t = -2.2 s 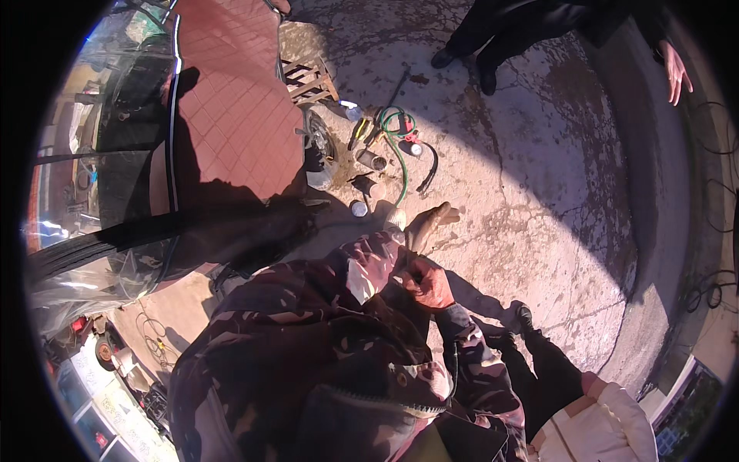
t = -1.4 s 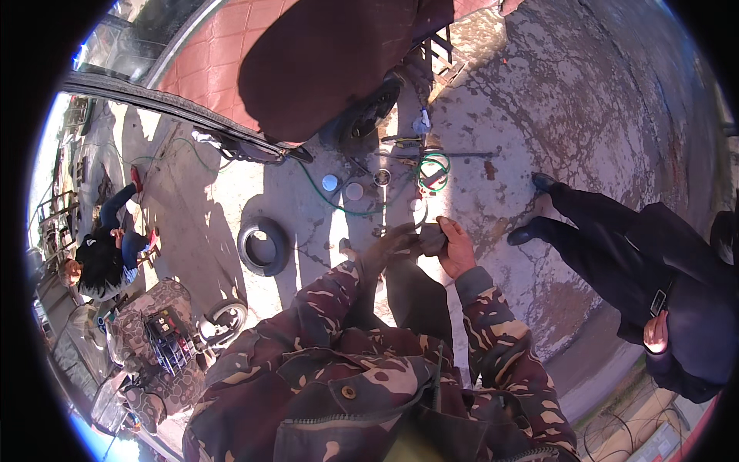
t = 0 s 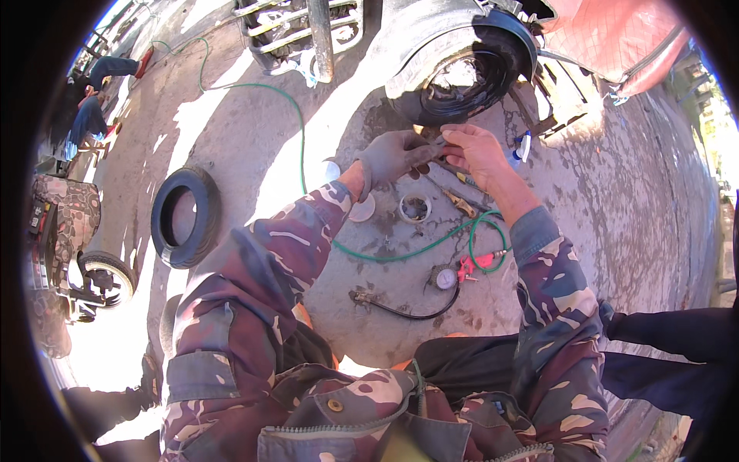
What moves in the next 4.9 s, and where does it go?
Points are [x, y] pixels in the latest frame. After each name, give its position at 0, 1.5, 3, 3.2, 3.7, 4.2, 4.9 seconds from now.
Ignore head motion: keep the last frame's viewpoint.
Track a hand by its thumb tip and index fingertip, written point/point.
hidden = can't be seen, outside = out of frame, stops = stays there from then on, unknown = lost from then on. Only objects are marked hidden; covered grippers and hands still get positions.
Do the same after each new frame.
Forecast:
small metal wrench: hidden hidden hidden hidden hidden [384, 153] [419, 125]
left hand: [429, 149]/[424, 155] [469, 189]/[464, 192] [380, 249]/[385, 246] [380, 247]/[383, 246] [409, 186]/[410, 177] [402, 142]/[401, 139] [396, 114]/[387, 111]
right hand: [446, 132]/[443, 131] [457, 129]/[436, 120] [446, 142]/[445, 163] [437, 152]/[438, 169] [418, 170]/[414, 183] [390, 154]/[390, 152] [414, 126]/[405, 127]

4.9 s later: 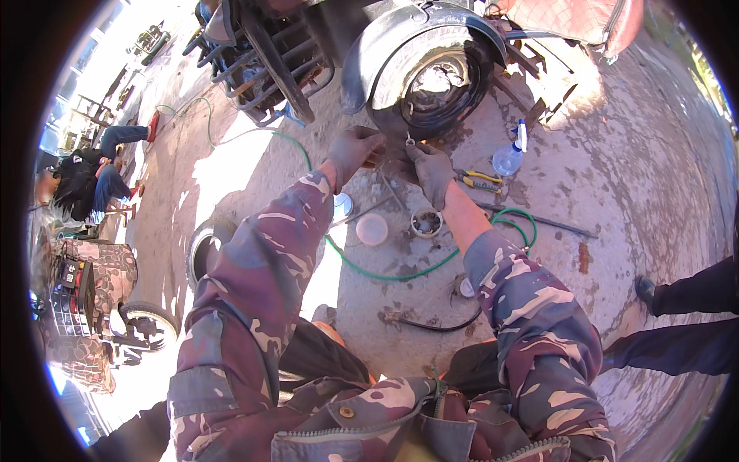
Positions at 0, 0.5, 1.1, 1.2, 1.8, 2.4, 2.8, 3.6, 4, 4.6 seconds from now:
small metal wrench: [410, 142] [410, 126] [413, 125] [412, 125] [410, 126] [411, 122] [416, 120] [416, 124] [411, 133] [429, 127]
left hand: [384, 137]/[378, 135] [399, 114]/[378, 99] [399, 112]/[381, 96] [399, 112]/[379, 96] [402, 113]/[384, 96] [401, 108]/[398, 101] [403, 110]/[399, 101] [392, 128]/[374, 118] [415, 146]/[405, 143] [424, 134]/[427, 140]
right hand: [405, 144]/[398, 147] [407, 131]/[398, 134] [410, 128]/[400, 132] [411, 130]/[400, 132] [409, 129]/[400, 133] [411, 125]/[402, 128] [414, 123]/[407, 130] [414, 123]/[405, 123] [411, 120]/[402, 122] [430, 111]/[425, 120]

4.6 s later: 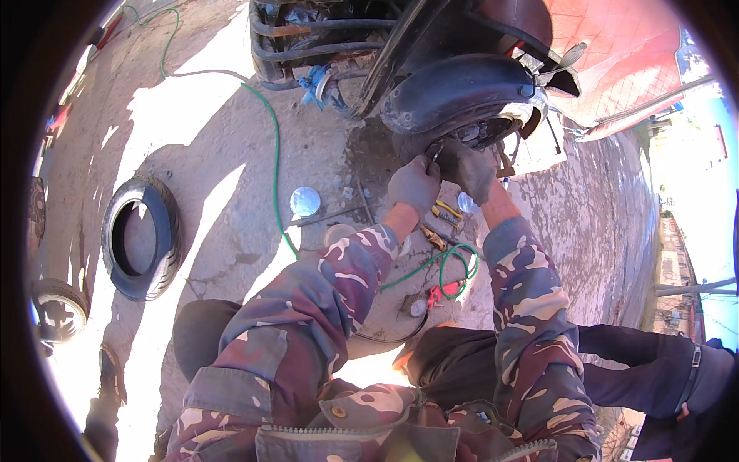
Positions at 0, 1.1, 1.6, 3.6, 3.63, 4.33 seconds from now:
small metal wrench: [435, 158] [421, 149] [429, 151] hidden hidden hidden
left hand: [431, 165]/[427, 168] [427, 157]/[415, 162] [422, 150]/[432, 166] [423, 154]/[417, 158] [422, 151]/[423, 158] [429, 155]/[414, 160]
right hand: [445, 145]/[433, 148] [427, 135]/[419, 139] [430, 141]/[423, 146] [418, 147]/[409, 142] [420, 144]/[412, 141] [423, 145]/[416, 142]

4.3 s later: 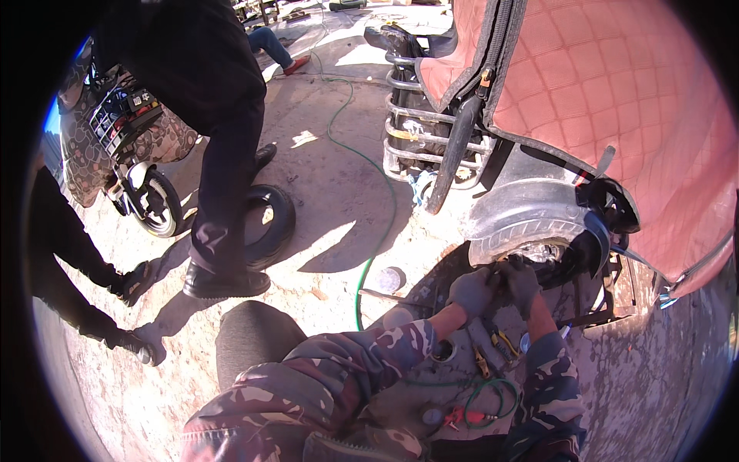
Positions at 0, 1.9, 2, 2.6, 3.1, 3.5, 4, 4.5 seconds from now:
left hand: [499, 276]/[487, 280] [493, 281]/[497, 277] [490, 275]/[500, 275] [491, 288]/[501, 278] [505, 280]/[492, 278] [500, 271]/[506, 286] [499, 270]/[504, 276] [502, 278]/[496, 278]

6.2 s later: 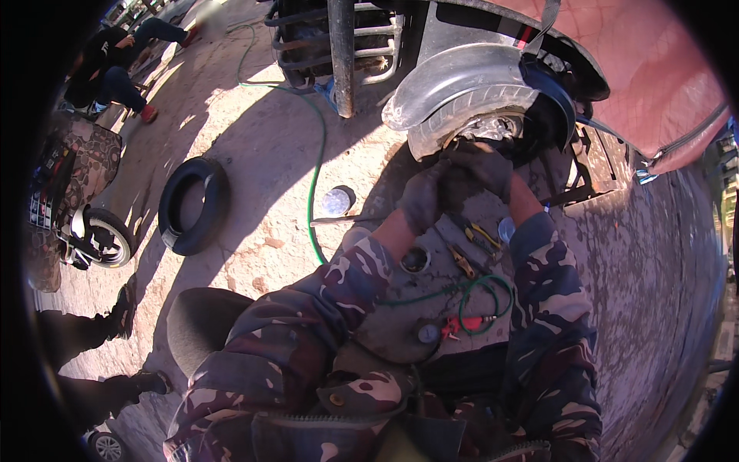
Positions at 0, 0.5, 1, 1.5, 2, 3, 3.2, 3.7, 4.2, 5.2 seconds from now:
left hand: [449, 168]/[461, 167] [447, 164]/[463, 174] [444, 163]/[457, 175] [440, 161]/[456, 172] [443, 163]/[458, 173] [447, 170]/[448, 168] [441, 170]/[444, 171] [435, 168]/[449, 173] [439, 168]/[446, 171] [421, 169]/[439, 175]
right hand: [448, 161]/[447, 156] [459, 173]/[442, 156] [456, 162]/[442, 155] [455, 165]/[444, 158] [459, 170]/[442, 161] [458, 174]/[445, 160] [457, 174]/[445, 160] [457, 170]/[444, 163] [456, 171]/[445, 161] [443, 179]/[435, 166]

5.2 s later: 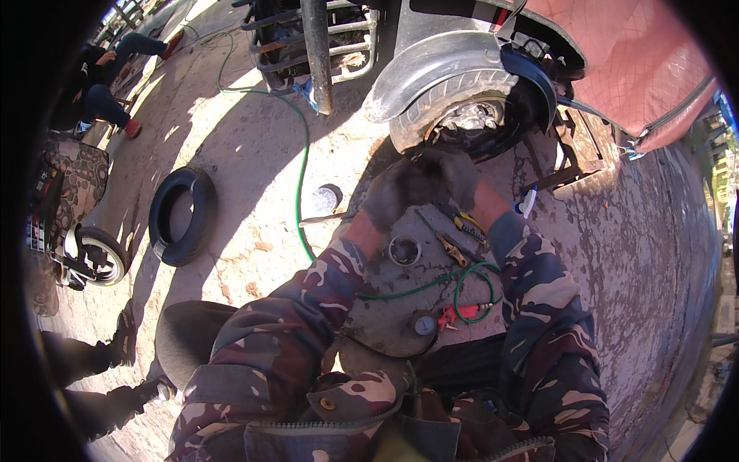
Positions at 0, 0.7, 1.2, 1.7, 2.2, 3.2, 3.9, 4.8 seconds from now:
dusty gray scooter tire: [445, 94] [445, 94] [445, 94] [445, 94] [445, 94] [438, 96] [450, 110] [451, 107]
left hand: [404, 161]/[422, 166] [386, 173]/[400, 172] [380, 225]/[374, 231] [397, 171]/[384, 158] [442, 121]/[413, 87] [424, 133]/[393, 104] [438, 132]/[404, 107] [439, 133]/[411, 100]
right hand: [427, 170]/[418, 158] [422, 152]/[417, 155] [415, 241]/[422, 238] [422, 184]/[434, 178] [471, 102]/[486, 79] [465, 104]/[481, 74] [460, 110]/[487, 72] [453, 115]/[469, 76]

